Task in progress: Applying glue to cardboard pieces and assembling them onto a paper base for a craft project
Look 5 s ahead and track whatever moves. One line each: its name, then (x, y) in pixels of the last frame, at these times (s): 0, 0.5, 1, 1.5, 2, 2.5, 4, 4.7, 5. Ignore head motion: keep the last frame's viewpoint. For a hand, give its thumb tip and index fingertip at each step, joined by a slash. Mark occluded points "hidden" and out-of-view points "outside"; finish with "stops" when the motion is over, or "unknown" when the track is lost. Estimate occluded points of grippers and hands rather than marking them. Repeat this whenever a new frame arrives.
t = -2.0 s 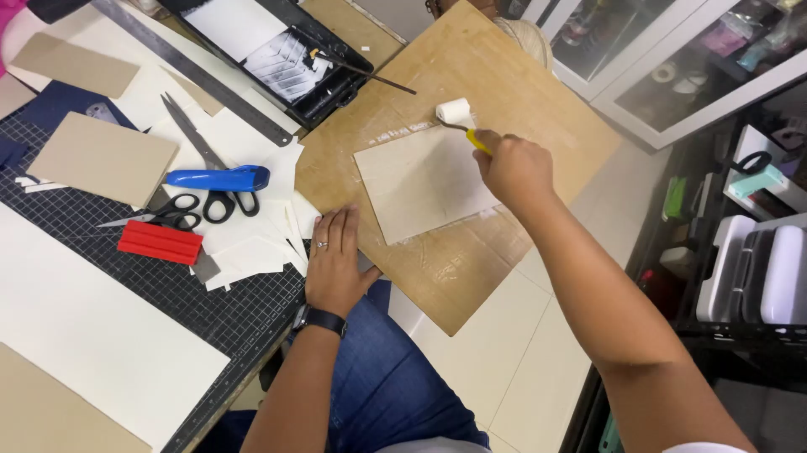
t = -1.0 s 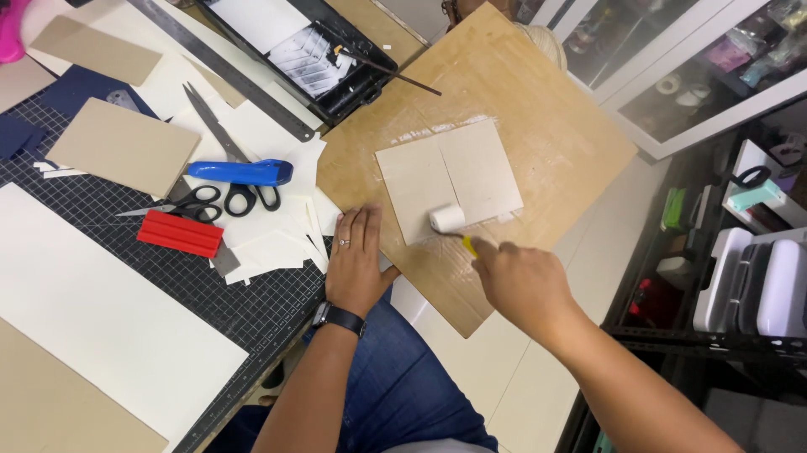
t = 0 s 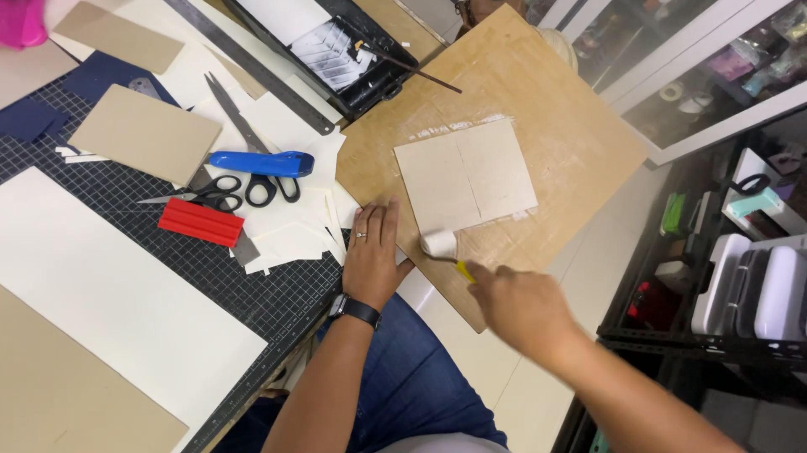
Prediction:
small paint roller with yellow handle: (460, 266) (345, 87) (344, 95) stops
thin dark paintbrush: (409, 68) (409, 68) (404, 62) (394, 19) (466, 77) (519, 183) (504, 179) (563, 218) (577, 217)
right hand: (479, 292)/(474, 273) (356, 105)/(353, 89) (437, 59)/(432, 52) outside/(398, 14) (489, 74)/(476, 76) (543, 184)/(525, 185) (527, 173)/(509, 179) (582, 217)/(565, 221) (604, 213)/(583, 217)

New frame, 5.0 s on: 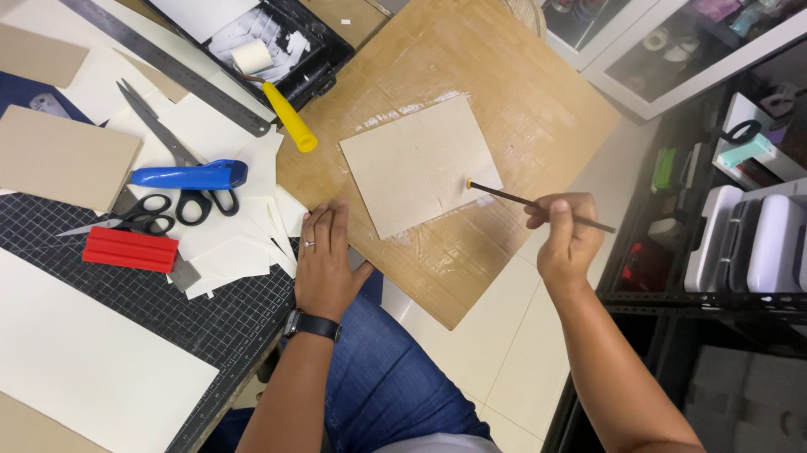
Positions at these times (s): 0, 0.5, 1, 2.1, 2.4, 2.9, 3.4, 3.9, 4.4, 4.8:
thin dark paintbrush: (536, 206) (536, 214) (572, 189) (481, 88) (307, 49) (315, 74) stops
small rectangular cardboard piece: (390, 177) (390, 177) (390, 177) (390, 177) (390, 177) (390, 177) (390, 177) (393, 179) (404, 179) (406, 180)
left hand: (373, 257)/(343, 202) (373, 255)/(344, 201) (373, 256)/(344, 201) (374, 255)/(345, 200) (375, 260)/(344, 201) (362, 258)/(341, 201) (378, 206)/(339, 189) (375, 203)/(339, 184) (371, 192)/(347, 176) (374, 193)/(345, 177)
right hand: (562, 201)/(542, 206) (570, 206)/(548, 214) (618, 181)/(598, 187) (500, 87)/(494, 90) (311, 60)/(306, 50) (459, 138)/(461, 126) (547, 197)/(584, 187) (538, 202)/(578, 186) (538, 204)/(579, 187) (481, 228)/(488, 219)

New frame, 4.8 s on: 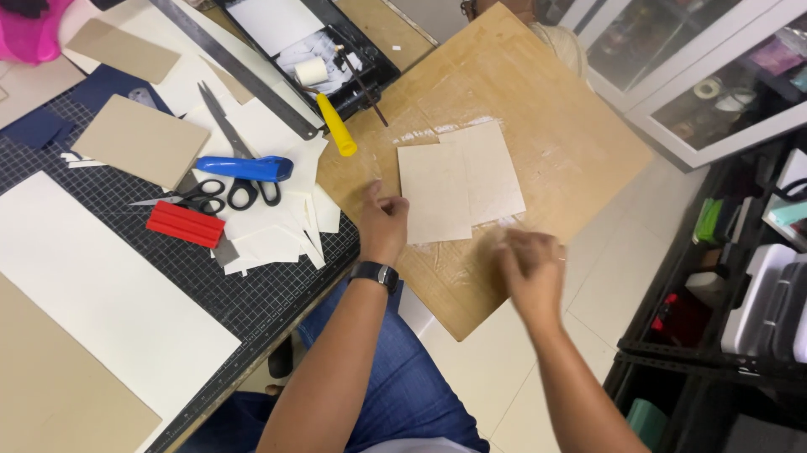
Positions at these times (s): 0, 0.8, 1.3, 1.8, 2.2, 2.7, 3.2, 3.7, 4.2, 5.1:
small rectangular cardboard piece: (434, 193) (410, 198) (420, 244) (477, 258) (527, 204) (510, 207) (499, 213) (442, 229) (10, 352) outside
left hand: (403, 200)/(378, 183) (440, 226)/(358, 187) (446, 268)/(376, 213) (497, 297)/(409, 215) (440, 312)/(426, 268) (438, 315)/(428, 276) (438, 320)/(428, 278) (296, 312)/(307, 294) (23, 348)/(14, 326) (55, 319)/(50, 299)
right hand: (499, 244)/(508, 237) (440, 276)/(446, 252) (459, 254)/(448, 231) (493, 269)/(494, 216) (512, 220)/(559, 180) (495, 229)/(541, 186) (486, 240)/(533, 186) (442, 246)/(485, 187) (95, 349)/(110, 261) (63, 333)/(86, 253)

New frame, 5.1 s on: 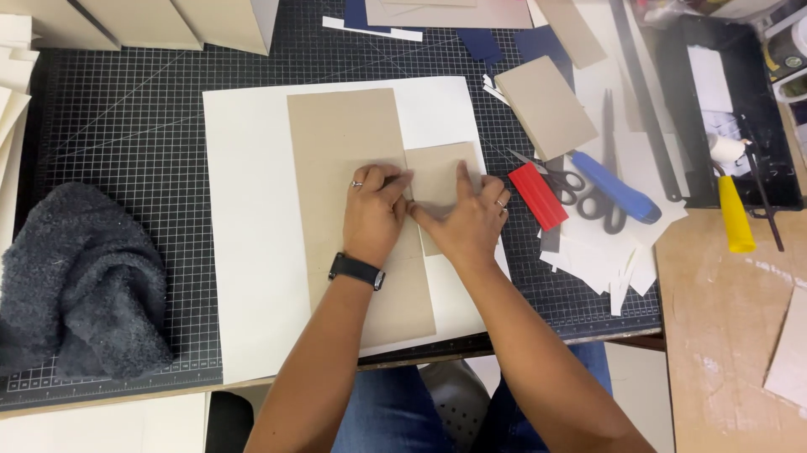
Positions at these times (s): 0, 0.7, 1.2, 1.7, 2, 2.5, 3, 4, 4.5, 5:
left hand: (397, 193)/(409, 177) (399, 191)/(410, 174) (398, 190)/(410, 174) (398, 191)/(410, 174) (401, 193)/(411, 175) (417, 196)/(410, 166) (423, 209)/(409, 164) (428, 230)/(408, 165) stops
right hand: (410, 212)/(463, 166) (408, 208)/(462, 165) (409, 213)/(462, 165) (408, 215)/(461, 167) (409, 215)/(460, 168) (410, 219)/(457, 171) (428, 221)/(462, 171) (435, 250)/(427, 249) stops

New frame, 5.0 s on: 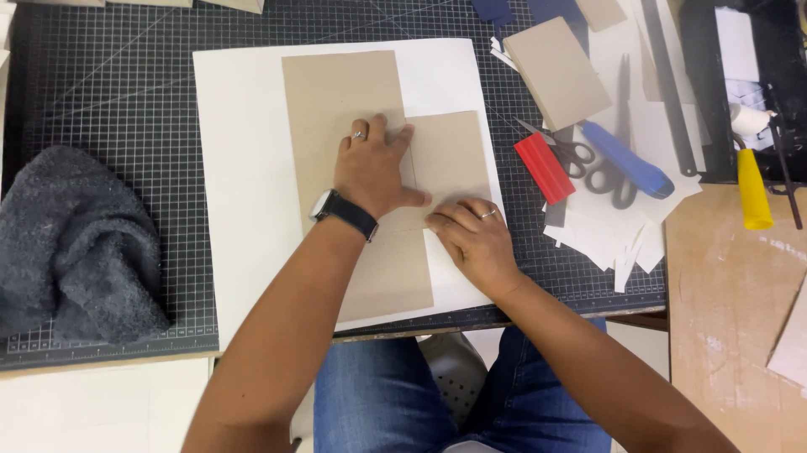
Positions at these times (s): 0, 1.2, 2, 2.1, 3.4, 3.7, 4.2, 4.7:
small rectangular cardboard piece: (449, 169) (460, 179) (460, 179) (460, 179) (460, 179) (460, 179) (522, 334) hidden
large white paper sheet with long cardboard panel: (353, 184) (353, 184) (353, 184) (353, 184) (353, 184) (353, 184) (322, 292) (309, 165)
red plastic scraper: (543, 169) (543, 169) (543, 169) (543, 169) (543, 169) (543, 169) (543, 169) (534, 149)
left hand: (426, 203)/(408, 133) (429, 219)/(408, 132) (425, 219)/(405, 123) (425, 219)/(405, 122) (422, 224)/(430, 189) (425, 351)/(436, 260) outside/(387, 405) (266, 35)/outside
right hand: (434, 225)/(425, 222) (457, 185)/(469, 131) (478, 224)/(465, 131) (479, 224)/(464, 133) (480, 218)/(465, 129) (410, 163)/(411, 119) (476, 188)/(480, 156) (532, 164)/(547, 142)

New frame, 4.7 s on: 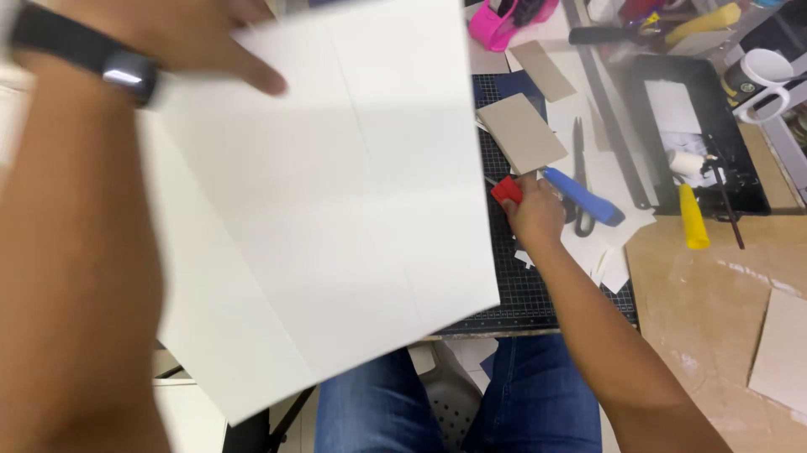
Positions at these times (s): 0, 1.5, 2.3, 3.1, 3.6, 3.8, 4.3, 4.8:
large white paper sheet with long cardboard panel: (322, 201) (327, 244) (327, 244) (327, 244) (327, 244) (327, 244) (332, 249) (334, 248)
red plastic scraper: (508, 191) (399, 275) (406, 170) (460, 219) (437, 190) (419, 153) (464, 250) (417, 184)
left hand: (292, 109)/(300, 29) (365, 235)/(351, 207) (383, 230)/(371, 202) (394, 225)/(374, 196) (394, 224)/(374, 194) (394, 224)/(373, 195) (398, 234)/(386, 201) (386, 232)/(373, 198)
right hand: (508, 204)/(518, 185) (406, 265)/(399, 263) (419, 177)/(409, 173) (455, 229)/(468, 223) (431, 201)/(448, 203) (419, 166)/(433, 164) (472, 257)/(471, 250) (428, 188)/(428, 184)

